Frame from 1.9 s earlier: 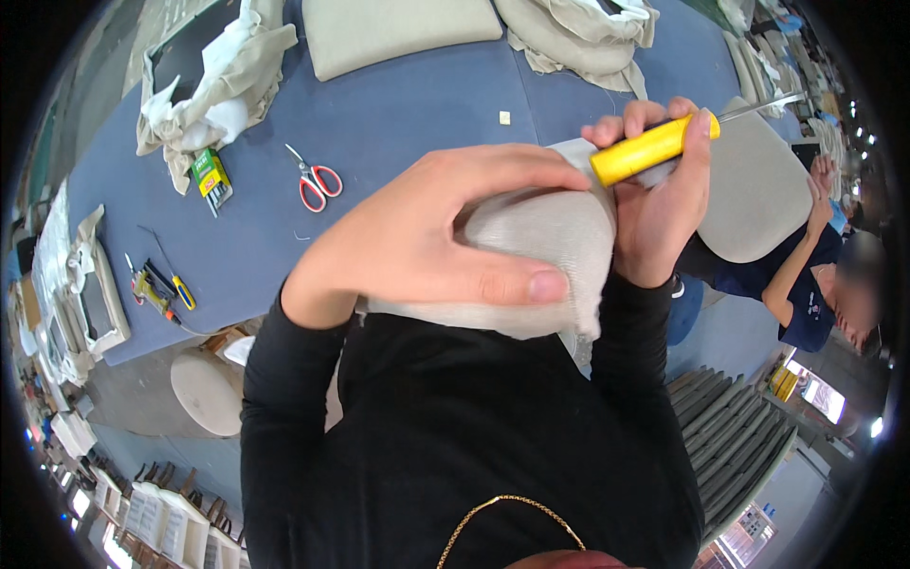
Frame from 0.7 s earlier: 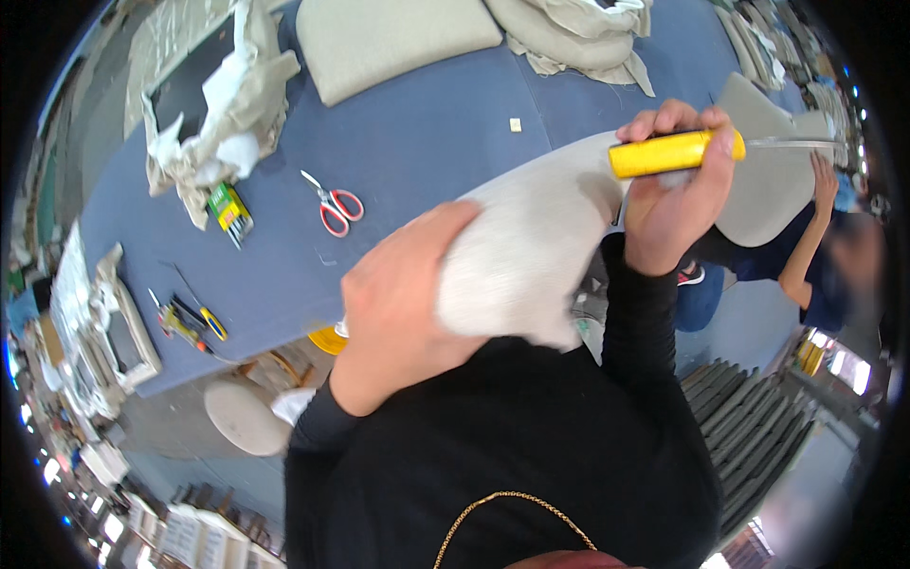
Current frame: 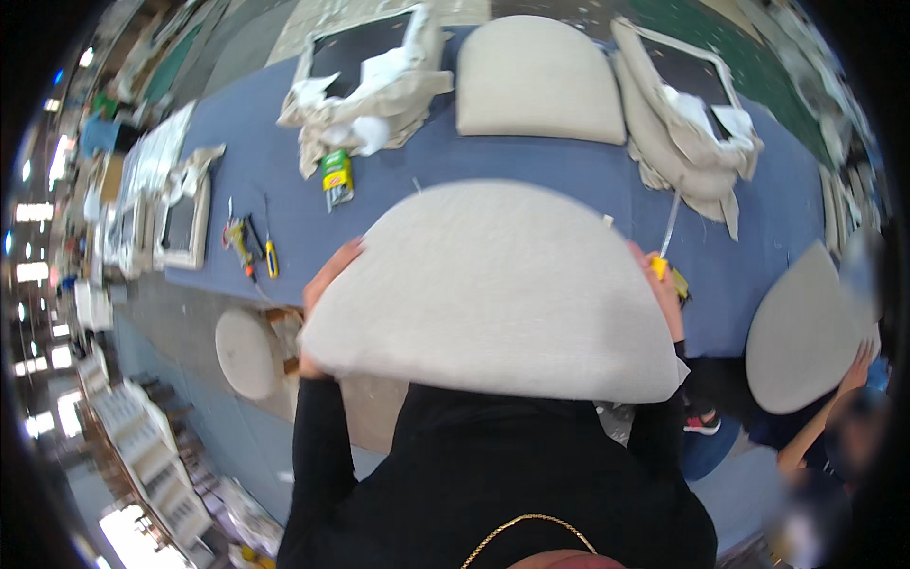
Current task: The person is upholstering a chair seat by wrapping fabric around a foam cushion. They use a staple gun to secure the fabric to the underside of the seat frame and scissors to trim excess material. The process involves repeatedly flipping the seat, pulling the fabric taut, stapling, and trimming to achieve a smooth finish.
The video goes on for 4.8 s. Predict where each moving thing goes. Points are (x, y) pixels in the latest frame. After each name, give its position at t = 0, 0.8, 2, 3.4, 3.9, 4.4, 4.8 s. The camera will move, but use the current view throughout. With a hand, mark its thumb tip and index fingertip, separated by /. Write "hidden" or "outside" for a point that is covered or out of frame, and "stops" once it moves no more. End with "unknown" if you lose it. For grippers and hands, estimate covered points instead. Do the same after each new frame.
beige fabric-covered chair seat: (493, 292) (508, 234) (517, 227) (534, 236) (530, 236) (589, 241) (591, 237)
yellow-handled screwdriver: (663, 256) (561, 288) (424, 280) (348, 228) stops
left hand: (360, 277)/(363, 247) (447, 335)/(435, 305) (429, 268)/(434, 268) (452, 250)/(420, 232) (433, 232)/(436, 241) (474, 238)/(481, 237) (532, 209)/(543, 223)
right hand: (641, 260)/(637, 266) (561, 289)/(568, 296) (502, 272)/(499, 269) (626, 257)/(597, 256) (631, 261)/(602, 263) (691, 310)/(677, 298) (612, 287)/(625, 275)

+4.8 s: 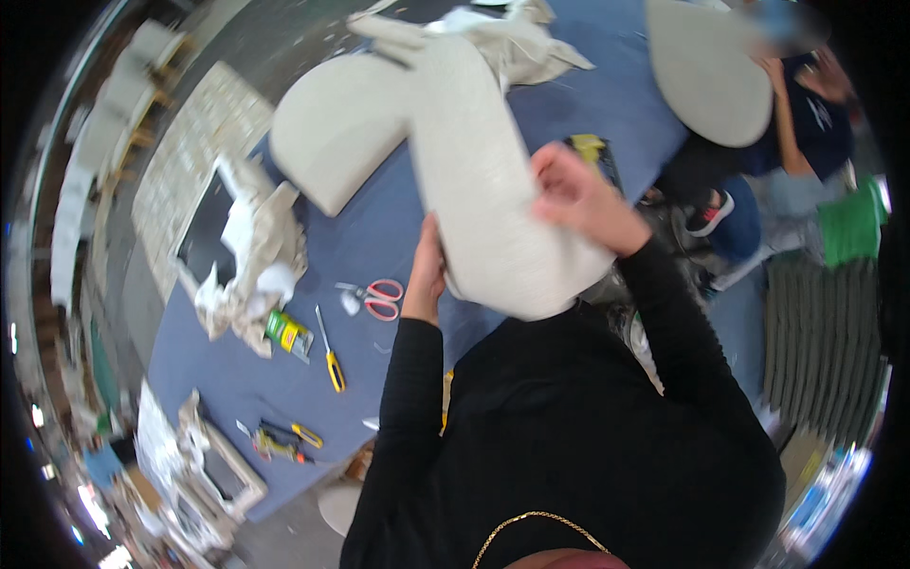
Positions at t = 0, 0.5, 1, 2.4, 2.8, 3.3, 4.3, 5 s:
beige fabric-covered chair seat: (486, 185) (397, 169) (409, 164) (407, 165) (409, 159) (384, 172) (399, 161) (386, 178)
yellow pneumatic staple gun: (593, 156) (593, 156) (598, 162) (436, 171) (428, 172) (415, 200) (411, 214) (433, 245)
left hand: (431, 213)/(451, 213) (326, 179)/(309, 168) (369, 201)/(322, 141) (345, 192)/(332, 130) (352, 208)/(343, 131) (301, 194)/(297, 180) (338, 251)/(319, 173) (292, 235)/(300, 240)
right hand: (529, 202)/(531, 184) (351, 246)/(380, 244) (570, 186)/(574, 162) (408, 213)/(396, 170) (403, 210)/(391, 171) (401, 240)/(379, 201) (397, 253)/(368, 205) (422, 282)/(386, 236)

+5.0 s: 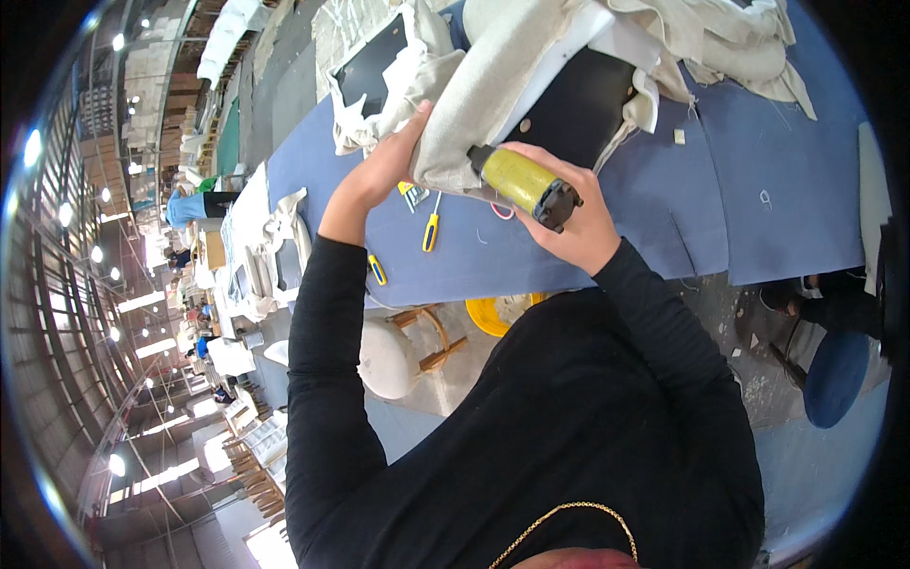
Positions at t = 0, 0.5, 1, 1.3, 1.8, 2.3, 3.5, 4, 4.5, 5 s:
beige fabric-covered chair seat: (543, 92) (548, 105) (552, 89) (545, 95) (550, 100) (547, 98) (541, 108) (682, 201) (594, 198) (594, 189)
yellow pneumatic staple gun: (526, 185) (528, 184) (502, 186) (524, 181) (503, 207) (507, 216) (678, 186) (700, 196) (720, 206) (720, 206)
left hand: (424, 106)/(438, 111) (454, 146)/(455, 82) (448, 162)/(458, 80) (443, 168)/(449, 87) (453, 179)/(458, 90) (456, 190)/(459, 89) (504, 206)/(456, 139) (584, 169)/(584, 176) (489, 247)/(473, 225) (557, 258)/(526, 203)
right hand: (521, 208)/(505, 149) (522, 207)/(511, 143) (506, 209)/(490, 139) (518, 200)/(509, 142) (499, 232)/(487, 158) (499, 237)/(486, 170) (674, 206)/(676, 167) (768, 158)/(786, 141) (728, 173)/(702, 164) (713, 226)/(683, 210)

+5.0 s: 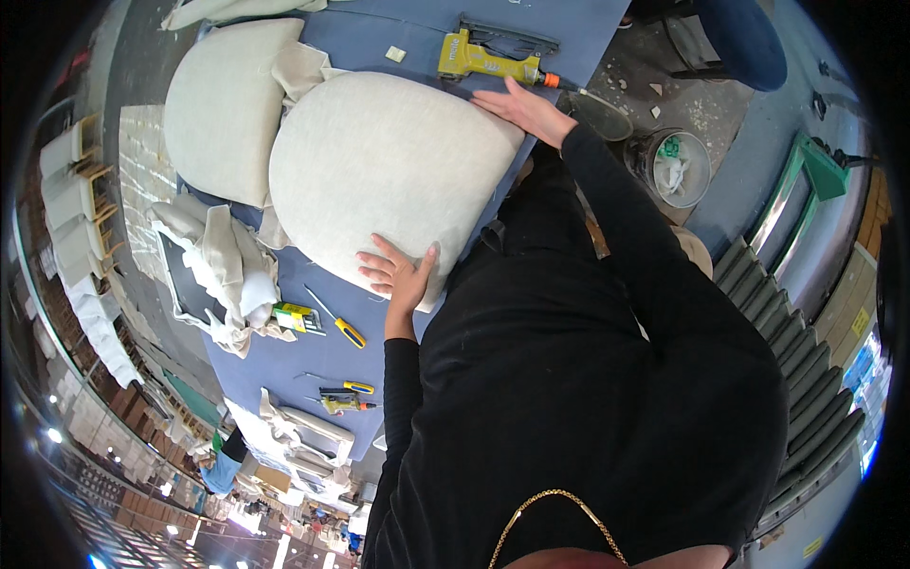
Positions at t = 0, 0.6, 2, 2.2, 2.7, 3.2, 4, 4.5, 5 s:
beige fabric-covered chair seat: (387, 182) (386, 187) (223, 259) (237, 203) (252, 177) (218, 160) (237, 183) (231, 186) (230, 183)
yellow pneumatic staple gun: (495, 55) (495, 55) (489, 45) (492, 41) (253, 104) (250, 33) (222, 43) (239, 14) (229, 41)
left hand: (436, 249)/(371, 240) (378, 299)/(397, 285) (219, 224)/(154, 173) (220, 166)/(152, 125) (145, 82)/(167, 94) (168, 64)/(149, 37) (149, 102)/(161, 97) (175, 77)/(158, 32) (193, 92)/(163, 31)
right hand: (505, 76)/(471, 94) (480, 86)/(471, 92) (503, 81)/(496, 58) (493, 66)/(485, 36) (255, 137)/(246, 109) (236, 66)/(205, 26) (215, 66)/(177, 29) (221, 48)/(202, 14) (222, 67)/(199, 39)

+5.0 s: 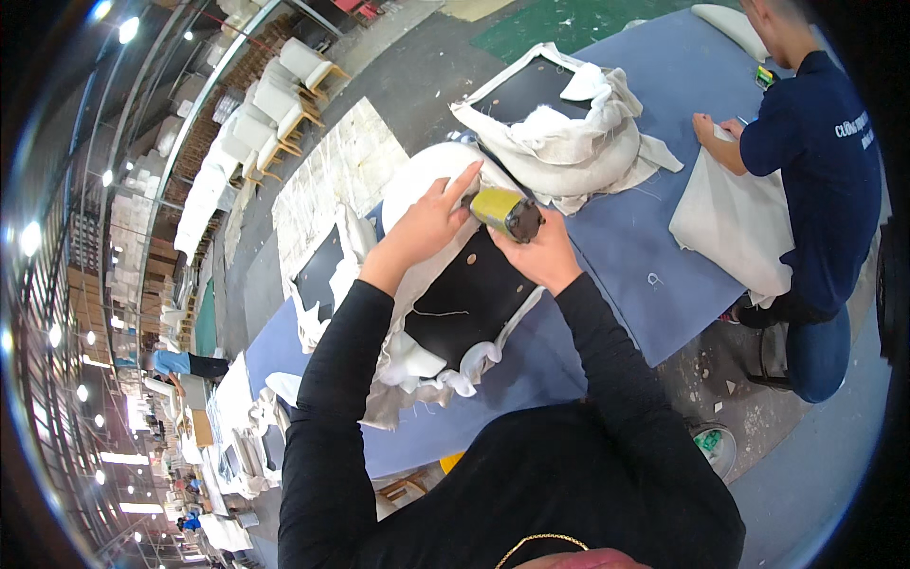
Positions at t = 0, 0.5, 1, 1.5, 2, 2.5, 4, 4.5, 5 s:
beige fabric-covered chair seat: (452, 282) (445, 284) (443, 292) (427, 295) (427, 311) (431, 306) (421, 326) stops
yellow pneumatic staple gun: (503, 213) (494, 216) (492, 231) (477, 242) (475, 247) (455, 257) (436, 283) (431, 301) (548, 320)
left hand: (466, 213)/(479, 162) (435, 194)/(433, 181) (451, 228)/(457, 177) (416, 210)/(422, 203) (431, 245)/(429, 199) (419, 244)/(416, 196) (392, 273)/(390, 235) (398, 296)/(395, 240) (402, 374)/(371, 325)
right hand: (495, 230)/(495, 201) (483, 231)/(487, 201) (478, 247)/(482, 227) (467, 259)/(467, 226) (460, 264)/(463, 240) (449, 274)/(447, 248) (427, 298)/(421, 267) (428, 317)/(416, 282) (538, 329)/(529, 288)

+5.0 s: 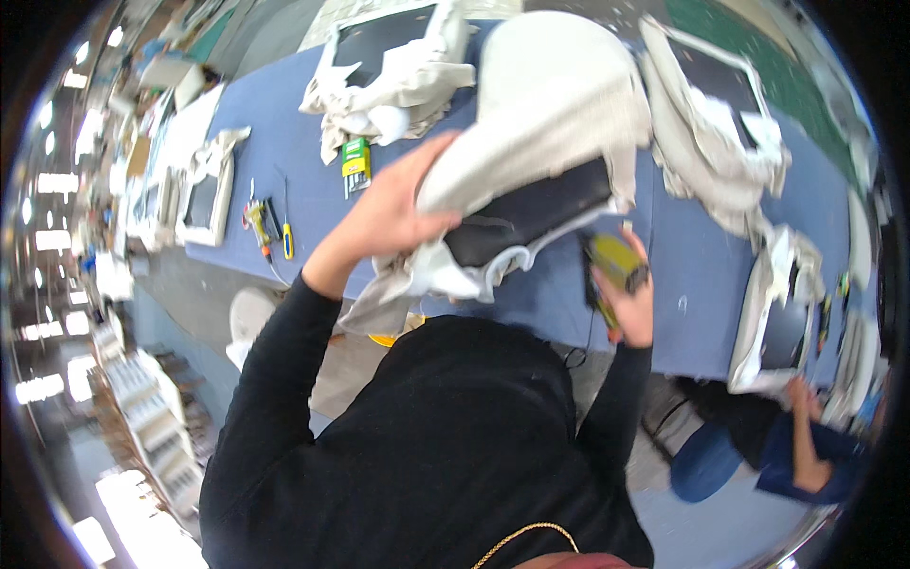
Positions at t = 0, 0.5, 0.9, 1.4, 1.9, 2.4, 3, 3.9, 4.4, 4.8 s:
beige fabric-covered chair seat: (515, 192) (477, 354) (472, 263) (491, 245) (505, 238) (500, 237) (502, 240) (496, 242) (506, 235) (498, 249)
yellow pneumatic staple gun: (613, 273) (662, 320) stops
left hand: (451, 221)/(456, 136) (357, 336)/(347, 301) (370, 251)/(360, 231) (442, 245)/(406, 240) (478, 146)/(458, 147) (425, 271)/(414, 259) (420, 312)/(405, 295) (478, 161)/(444, 154) (503, 172)/(494, 145) (417, 276)/(402, 257)
right hand: (599, 272)/(621, 231) (618, 277)/(595, 274) (615, 286)/(611, 244) (585, 184)/(605, 186) (584, 186)/(603, 186) (590, 188)/(604, 179) (609, 222)/(618, 217) (548, 193)/(571, 169) (545, 191)/(567, 167) (580, 287)/(601, 269)

